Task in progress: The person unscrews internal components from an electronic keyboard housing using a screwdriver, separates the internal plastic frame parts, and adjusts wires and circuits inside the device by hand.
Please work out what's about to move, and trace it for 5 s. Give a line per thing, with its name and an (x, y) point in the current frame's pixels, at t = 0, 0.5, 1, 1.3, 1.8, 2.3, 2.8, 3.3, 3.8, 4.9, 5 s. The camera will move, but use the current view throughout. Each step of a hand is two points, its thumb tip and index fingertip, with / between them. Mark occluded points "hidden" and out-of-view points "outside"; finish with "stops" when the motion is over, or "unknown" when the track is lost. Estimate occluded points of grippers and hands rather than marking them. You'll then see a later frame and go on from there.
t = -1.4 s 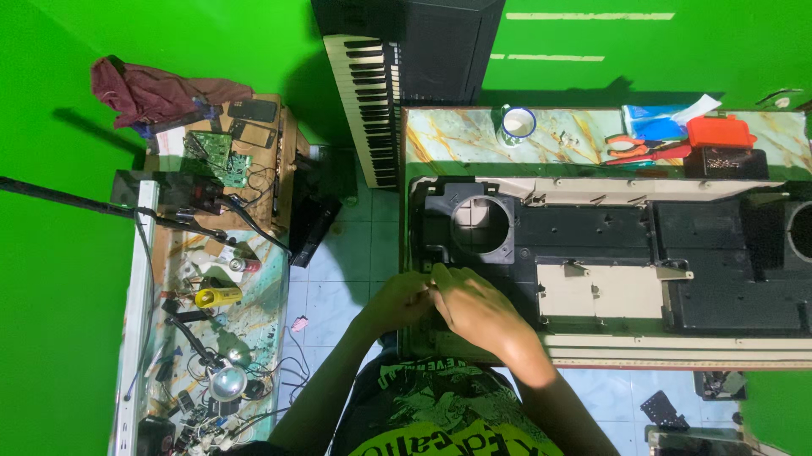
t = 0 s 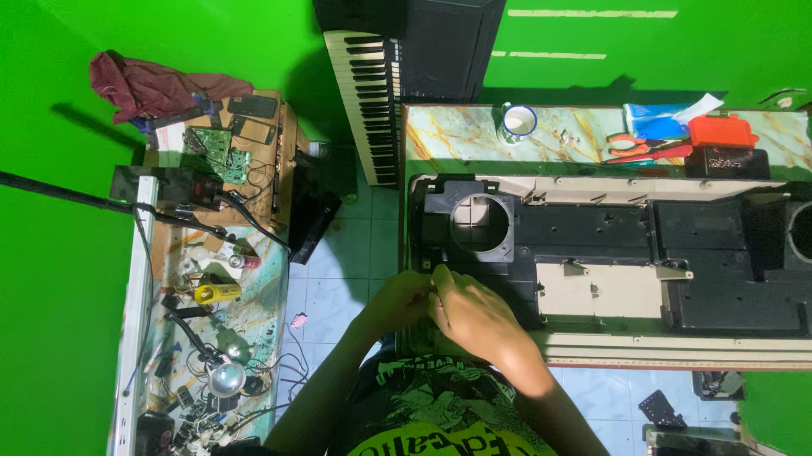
right hand: (437, 295)/(441, 284) (455, 304)/(456, 320) (433, 294)/(439, 286) (431, 297)/(441, 278) (453, 300)/(445, 289) (438, 293)/(445, 281) (438, 289)/(444, 280) (441, 295)/(447, 286) (437, 287)/(449, 283) (445, 295)/(446, 282) (442, 294)/(447, 282)

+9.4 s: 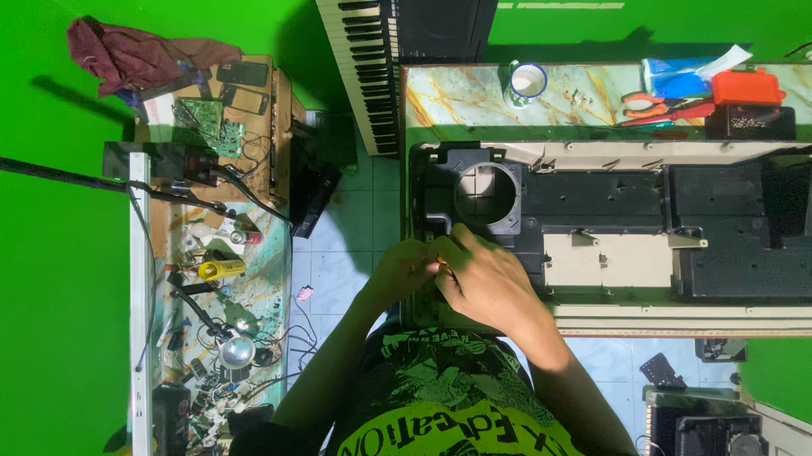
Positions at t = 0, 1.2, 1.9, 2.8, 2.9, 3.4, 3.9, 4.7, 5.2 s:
long screwdriver with orange and black handle: (441, 262) (442, 248) (447, 219) (453, 204) (453, 204) (461, 211) (462, 226) stops
left hand: (439, 266)/(440, 253) (432, 251)/(435, 235) (446, 231)/(448, 220) (455, 196)/(460, 185) (456, 196)/(459, 183) (460, 221)/(460, 204) (457, 243)/(457, 228) (457, 275)/(452, 262) (457, 273)/(455, 263)
right hand: (449, 274)/(448, 258) (441, 257)/(444, 233) (470, 237)/(469, 196) (447, 239)/(445, 234) (445, 239)/(444, 233) (451, 235)/(446, 232) (447, 239)/(442, 239) (444, 246)/(439, 244) (446, 263)/(441, 266)

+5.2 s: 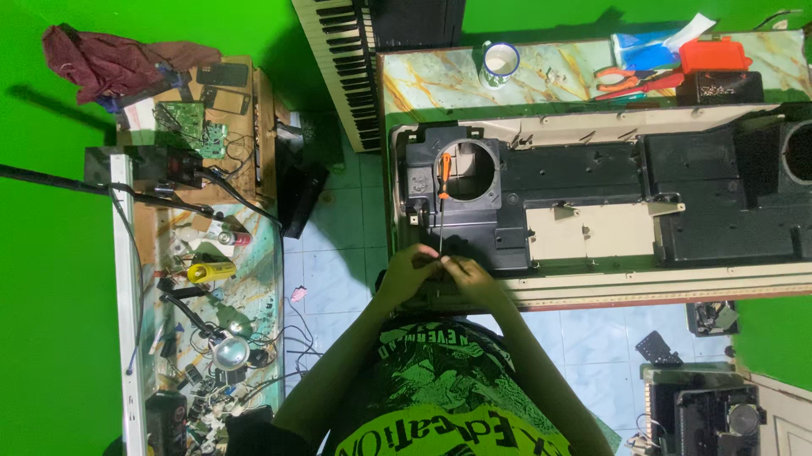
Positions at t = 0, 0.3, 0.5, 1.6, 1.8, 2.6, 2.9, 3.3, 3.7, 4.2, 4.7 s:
left hand: (447, 260)/(444, 251) (446, 262)/(442, 254) (445, 263)/(441, 254) (448, 267)/(443, 255) (447, 265)/(444, 253) (446, 263)/(443, 251) (441, 258)/(439, 249) (436, 230)/(433, 213) (456, 205)/(459, 172) (571, 236)/(589, 208) (630, 255)/(652, 229)
right hand: (435, 251)/(431, 255) (425, 285)/(440, 289) (427, 292)/(443, 296) (424, 300)/(436, 296) (428, 301)/(439, 297) (431, 267)/(435, 264) (436, 262)/(443, 254) (443, 237)/(449, 232) (490, 199)/(494, 194) (603, 241)/(608, 239) (666, 263)/(669, 261)

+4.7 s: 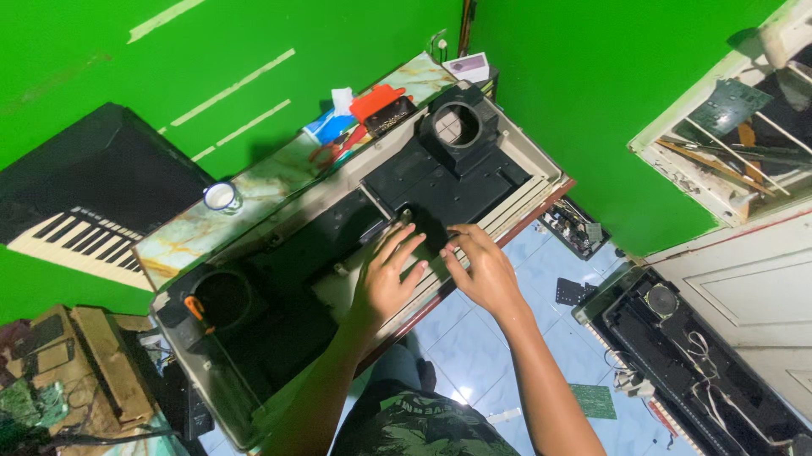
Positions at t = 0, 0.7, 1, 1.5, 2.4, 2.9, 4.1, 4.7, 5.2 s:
left hand: (424, 263)/(421, 235) (407, 200)/(398, 177) (388, 183)/(380, 160) (387, 180)/(375, 160) (393, 189)/(381, 175) (387, 184)/(374, 166) (375, 262)/(355, 235) (317, 336)/(289, 318) (301, 357)/(279, 341)
right hand: (446, 253)/(452, 248) (429, 182)/(433, 179) (411, 166)/(416, 162) (405, 165)/(404, 161) (403, 175)/(410, 171) (403, 169)/(406, 164) (386, 251)/(380, 231) (324, 313)/(315, 297) (304, 339)/(291, 322)

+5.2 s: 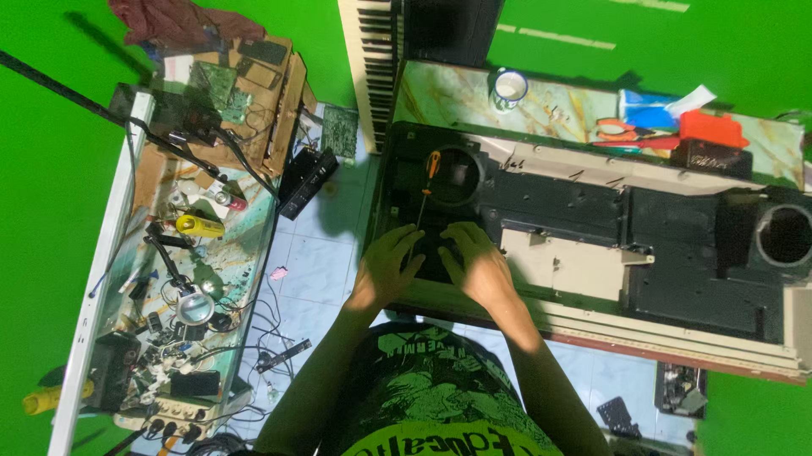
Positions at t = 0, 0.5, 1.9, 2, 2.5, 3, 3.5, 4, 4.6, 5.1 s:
long screwdriver with orange and black handle: (424, 200) (424, 200) (436, 203) (441, 203) (460, 247) (455, 257) (434, 208) (456, 193) (432, 218) (437, 217)
left hand: (422, 257)/(419, 230) (420, 279)/(422, 253) (428, 268)/(429, 249) (428, 266)/(429, 247) (430, 262)/(433, 251) (438, 261)/(436, 251) (432, 258)/(432, 249) (414, 263)/(419, 259) (397, 255)/(404, 257) (397, 254)/(403, 252)
right hand: (443, 250)/(447, 229) (428, 277)/(433, 256) (429, 261)/(431, 246) (431, 258)/(432, 244) (448, 261)/(449, 250) (443, 256)/(445, 251) (432, 254)/(431, 253) (426, 266)/(427, 267) (407, 264)/(413, 271) (393, 260)/(402, 265)

